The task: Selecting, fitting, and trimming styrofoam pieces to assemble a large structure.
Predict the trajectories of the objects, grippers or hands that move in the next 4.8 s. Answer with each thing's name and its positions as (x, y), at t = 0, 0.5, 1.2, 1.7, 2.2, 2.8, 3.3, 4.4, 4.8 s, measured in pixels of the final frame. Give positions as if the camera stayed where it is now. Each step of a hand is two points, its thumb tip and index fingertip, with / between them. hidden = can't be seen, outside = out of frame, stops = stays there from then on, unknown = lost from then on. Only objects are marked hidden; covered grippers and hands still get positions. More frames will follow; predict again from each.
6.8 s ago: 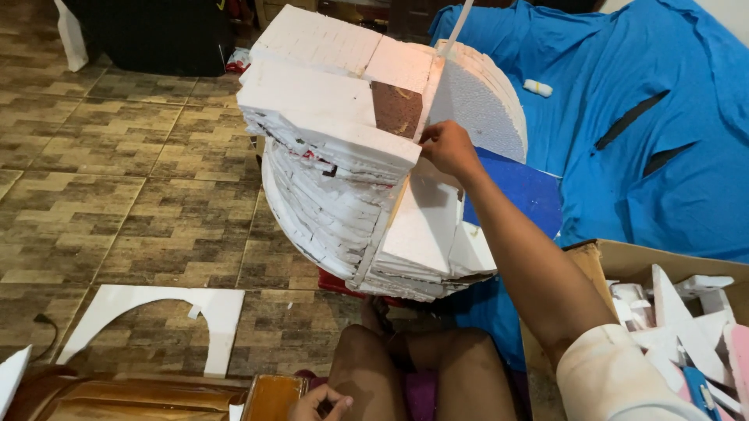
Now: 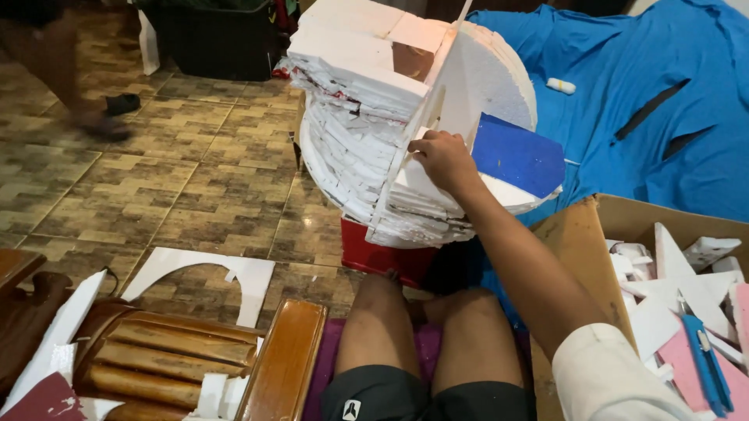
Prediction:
translucent glue stick: hidden hidden (556, 112) (529, 214) (505, 214) (500, 212) (496, 210) (506, 211) (586, 164)
right hand: (417, 154)/(411, 152) (424, 155)/(418, 154) (535, 149)/(553, 128) (553, 224)/(547, 215) (530, 220)/(517, 213) (517, 219)/(507, 209) (511, 218)/(501, 207) (512, 215)/(499, 205) (630, 189)/(618, 181)

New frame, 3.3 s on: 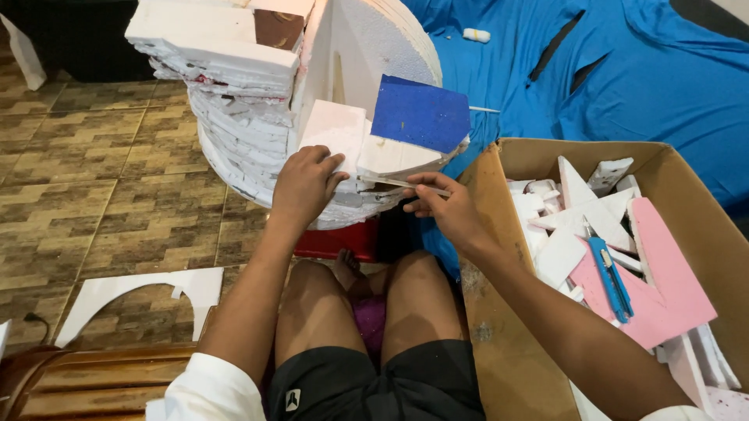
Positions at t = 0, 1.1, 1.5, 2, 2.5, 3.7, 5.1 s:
translucent glue stick: (405, 184) (409, 184) (469, 122) (574, 75) (477, 112) hidden (399, 133)
left hand: (346, 174)/(341, 159) (343, 184)/(351, 169) (347, 191)/(349, 170) (343, 191)/(345, 164) (348, 201)/(348, 169) (301, 295)/(292, 267) (305, 252)/(305, 243)
right hand: (420, 188)/(410, 179) (416, 186)/(402, 179) (511, 141)/(500, 134) (611, 126)/(587, 111) (494, 152)/(488, 133) (344, 131)/(345, 131) (408, 163)/(397, 156)

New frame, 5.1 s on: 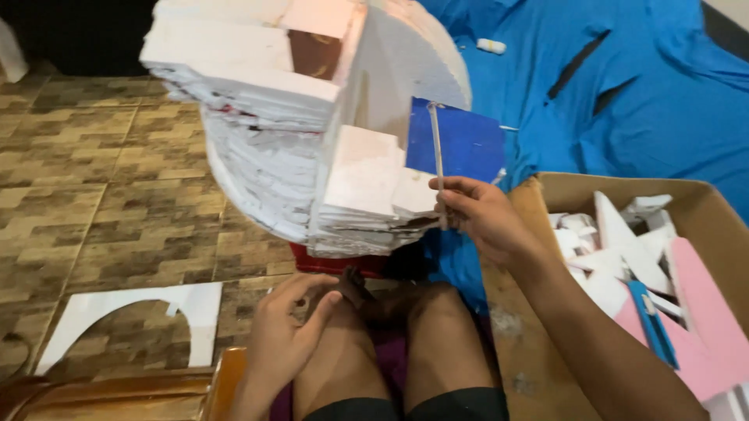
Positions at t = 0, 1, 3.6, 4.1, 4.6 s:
translucent glue stick: (439, 164) (420, 155) (431, 136) stops
left hand: (339, 300)/(337, 287) (361, 279)/(361, 289) (422, 185)/(402, 163) (404, 157)/(386, 145) (417, 171)/(392, 145)
right hand: (447, 195)/(432, 185) (424, 166)/(426, 150) unknown

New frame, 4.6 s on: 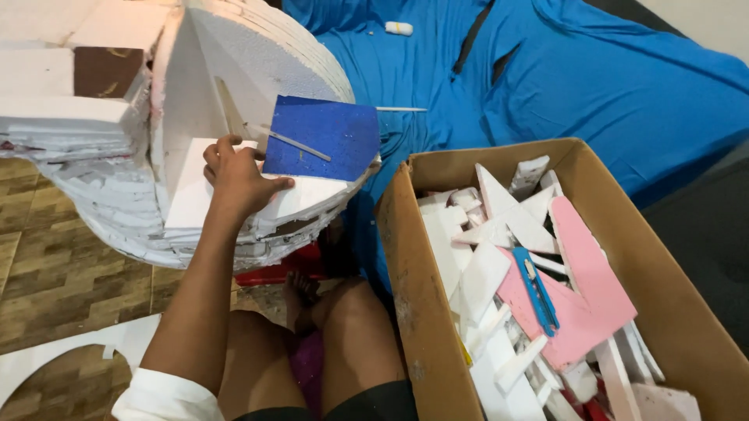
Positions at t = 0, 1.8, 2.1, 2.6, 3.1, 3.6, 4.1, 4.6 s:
white styrofoam piece with rounded end: hidden hidden outside (225, 301) (313, 212) (162, 292) (220, 308) (223, 307)
left hand: (292, 183)/(264, 159) outside outside outside/(230, 415) (247, 322)/(240, 289) (185, 337)/(185, 320) (226, 349)/(231, 339) (229, 348)/(232, 334)

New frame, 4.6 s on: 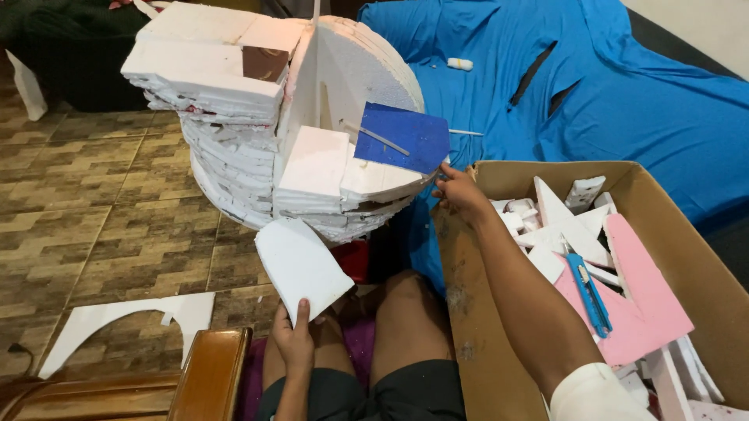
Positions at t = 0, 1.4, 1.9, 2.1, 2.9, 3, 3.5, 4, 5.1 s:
white styrofoam piece with rounded end: (301, 267) (317, 170) (319, 162) (318, 160) (318, 154) (319, 152) (317, 151) (317, 153) (279, 217)
left hand: (302, 301)/(303, 292) (292, 182)/(274, 185) (286, 169)/(272, 177) (291, 166)/(275, 177) (343, 199)/(337, 175) (343, 195)/(335, 173) (340, 197)/(327, 174) (341, 203)/(330, 179) (299, 250)/(292, 234)
right hand: (441, 182)/(438, 163) (359, 219)/(356, 186) (363, 223)/(358, 202) (363, 222)/(358, 203) (372, 220)/(368, 205) (372, 219)/(368, 206) (373, 217)/(368, 206) (373, 213)/(369, 202) (350, 255)/(348, 234)

